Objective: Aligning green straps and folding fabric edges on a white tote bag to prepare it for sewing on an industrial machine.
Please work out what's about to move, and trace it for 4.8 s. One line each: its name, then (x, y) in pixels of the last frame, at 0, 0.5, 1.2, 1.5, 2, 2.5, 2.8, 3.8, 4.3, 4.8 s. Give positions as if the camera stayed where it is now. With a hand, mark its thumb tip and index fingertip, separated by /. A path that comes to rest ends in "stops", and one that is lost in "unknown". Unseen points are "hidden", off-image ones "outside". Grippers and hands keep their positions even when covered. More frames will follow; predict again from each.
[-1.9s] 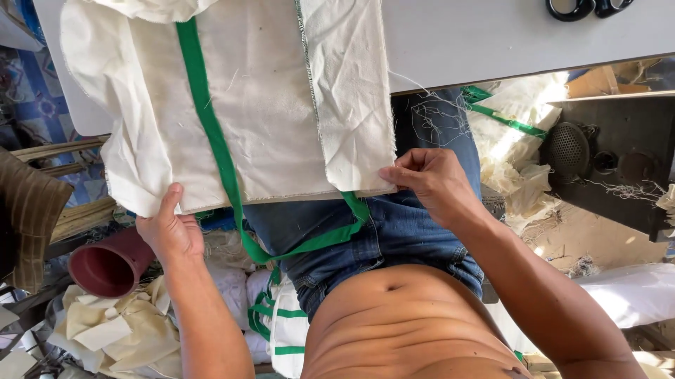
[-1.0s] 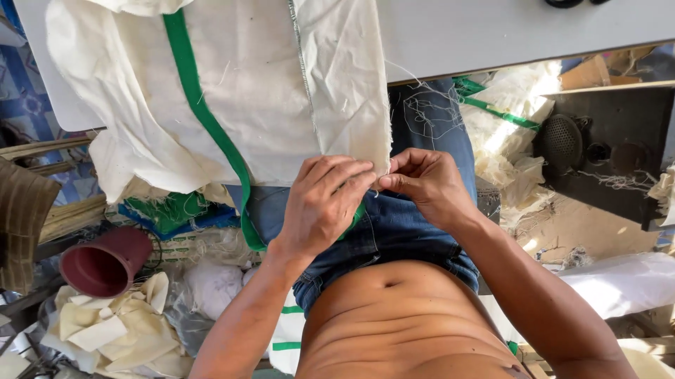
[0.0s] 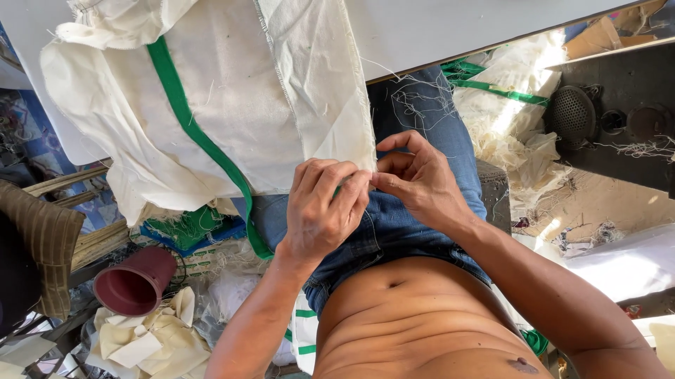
white tote bag with green straps: (216, 103) (219, 100) (212, 97) (202, 89) (214, 89) (205, 59) (204, 55) (193, 56) (210, 44) (207, 39)
left hand: (368, 173)/(369, 175) (378, 179)/(377, 175) (371, 185)/(374, 181) (357, 136)/(356, 130) outside outside outside outside outside outside
right hand: (372, 181)/(377, 150) (376, 180)/(379, 148) (377, 172)/(360, 165) (380, 178)/(362, 171) (380, 168)/(365, 162) (372, 162)/(363, 158) (370, 157)/(363, 160) (337, 165)/(344, 177) (310, 156)/(314, 173) (354, 157)/(359, 166)

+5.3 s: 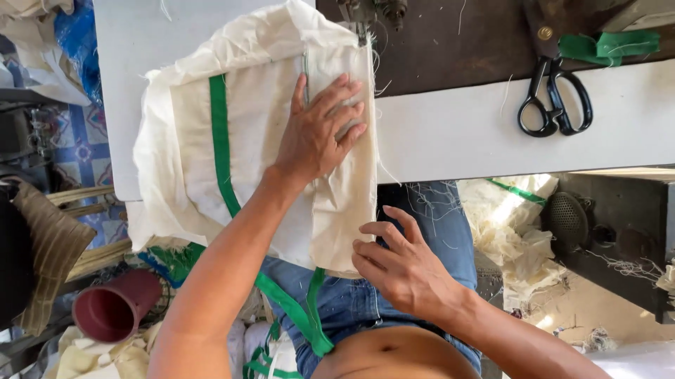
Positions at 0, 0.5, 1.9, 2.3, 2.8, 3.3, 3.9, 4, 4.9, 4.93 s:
white tote bag with green straps: (258, 142) (256, 139) (269, 131) (262, 133) (266, 134) (260, 135) (251, 135) (248, 132) (240, 109) (240, 107)
left hand: (363, 123)/(361, 112) (361, 126)/(359, 116) (364, 124)/(363, 115) (363, 124)/(360, 115) (364, 122)/(362, 114) (362, 123)/(360, 115) (360, 121)/(359, 113) (360, 123)/(359, 112) (354, 94)/(358, 78) (354, 94)/(358, 78)
right hand: (365, 254)/(362, 258) (404, 199)/(389, 179) (382, 177)/(398, 176) (425, 179)/(425, 174) (388, 207)/(383, 197) (382, 161)/(372, 161) (369, 204)/(369, 155) (370, 208)/(368, 155) (363, 179)/(376, 130) (363, 179)/(376, 129)

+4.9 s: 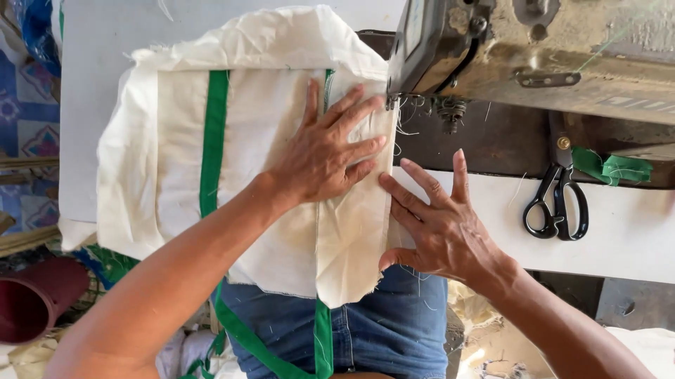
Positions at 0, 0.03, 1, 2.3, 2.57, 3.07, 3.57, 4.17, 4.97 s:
white tote bag with green straps: (248, 156) (248, 154) (267, 134) (267, 107) (271, 85) (268, 90) (253, 94) (256, 90) (263, 116)
left hand: (376, 164)/(381, 145) (377, 164)/(381, 144) (377, 160)/(384, 155) (370, 152)/(386, 131) (373, 135)/(386, 125) (371, 142)/(387, 128) (369, 136)/(385, 125) (368, 140)/(386, 129) (364, 224)/(374, 206)
right hand: (376, 265)/(392, 205) (376, 265)/(392, 204) (379, 243)/(389, 165) (389, 215)/(392, 140) (400, 184)/(396, 116) unknown

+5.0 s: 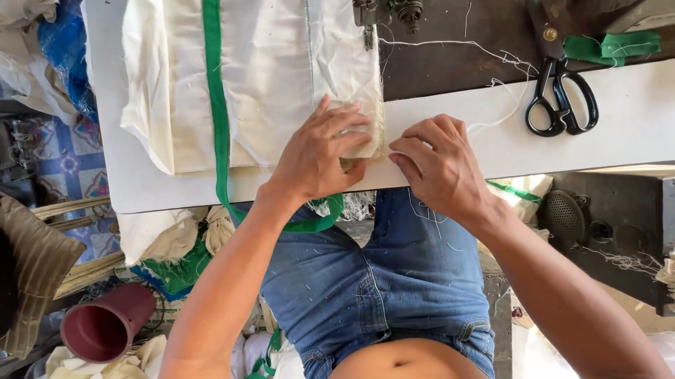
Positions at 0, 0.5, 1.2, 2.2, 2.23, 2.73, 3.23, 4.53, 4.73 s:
white tote bag with green straps: (253, 74) (256, 65) (251, 63) (243, 73) (244, 73) (236, 87) (240, 94) stops
left hand: (367, 159)/(372, 140) (368, 140)/(365, 140) (348, 130)/(349, 134) (340, 128)/(344, 136) (342, 128)/(345, 134) (342, 129)/(344, 130) (344, 131)/(346, 133) (224, 126)/(207, 89) (327, 153)/(332, 136)
right hand: (392, 158)/(393, 148) (380, 154)/(382, 151) (365, 167)/(375, 165) (384, 186)/(393, 173) (375, 183)/(384, 169) (376, 227)/(397, 215) (378, 274)/(375, 273) (557, 292)/(580, 289) (489, 265)/(493, 252)

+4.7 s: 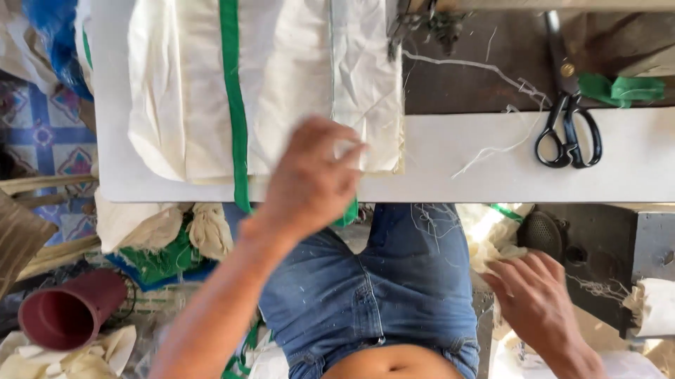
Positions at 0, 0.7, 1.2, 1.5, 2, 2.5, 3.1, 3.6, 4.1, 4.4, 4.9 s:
white tote bag with green straps: (266, 84) (280, 76) (278, 75) (278, 77) (279, 75) (280, 78) (272, 91) (276, 87) (265, 83) stops
left hand: (343, 157)/(351, 140) (401, 151)/(396, 154) (392, 144)/(390, 148) (395, 152)/(395, 152) (398, 154)/(401, 159) (398, 153)/(398, 157) (394, 162)/(385, 137) (237, 113)/(204, 81) (207, 122)/(163, 84) (202, 116)/(162, 82) (390, 152)/(392, 114)
right hand: (483, 279)/(487, 266) (399, 145)/(407, 146) (402, 160)/(408, 163) (402, 154)/(411, 159) (406, 156)/(410, 142) (403, 151)/(404, 153) (402, 156)/(403, 160) (406, 154)/(401, 160) (403, 156)/(397, 160) (406, 161)/(398, 161) (402, 207)/(396, 164)

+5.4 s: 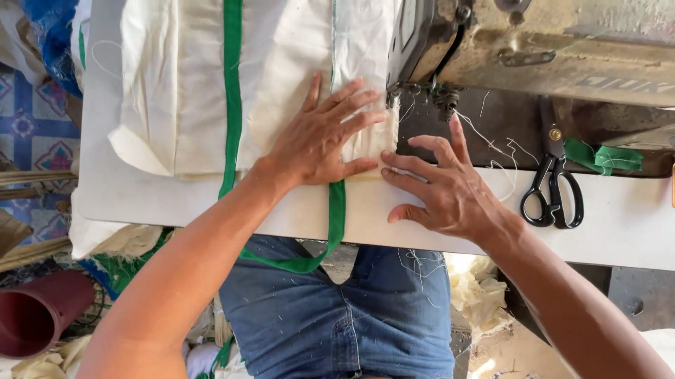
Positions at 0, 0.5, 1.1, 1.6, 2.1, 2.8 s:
white tote bag with green straps: (256, 82) (269, 52) (275, 51) (268, 62) (271, 61) (269, 52)
left hand: (377, 163)/(383, 120) (378, 132)/(378, 89) (372, 134)/(386, 117) (360, 137)/(385, 117) (360, 132)/(385, 111) (362, 130)/(384, 107)
right hand: (389, 215)/(384, 172) (395, 184)/(388, 142) (395, 173)/(391, 114) (613, 193)/outside (599, 194)/outside (597, 196)/(648, 160)

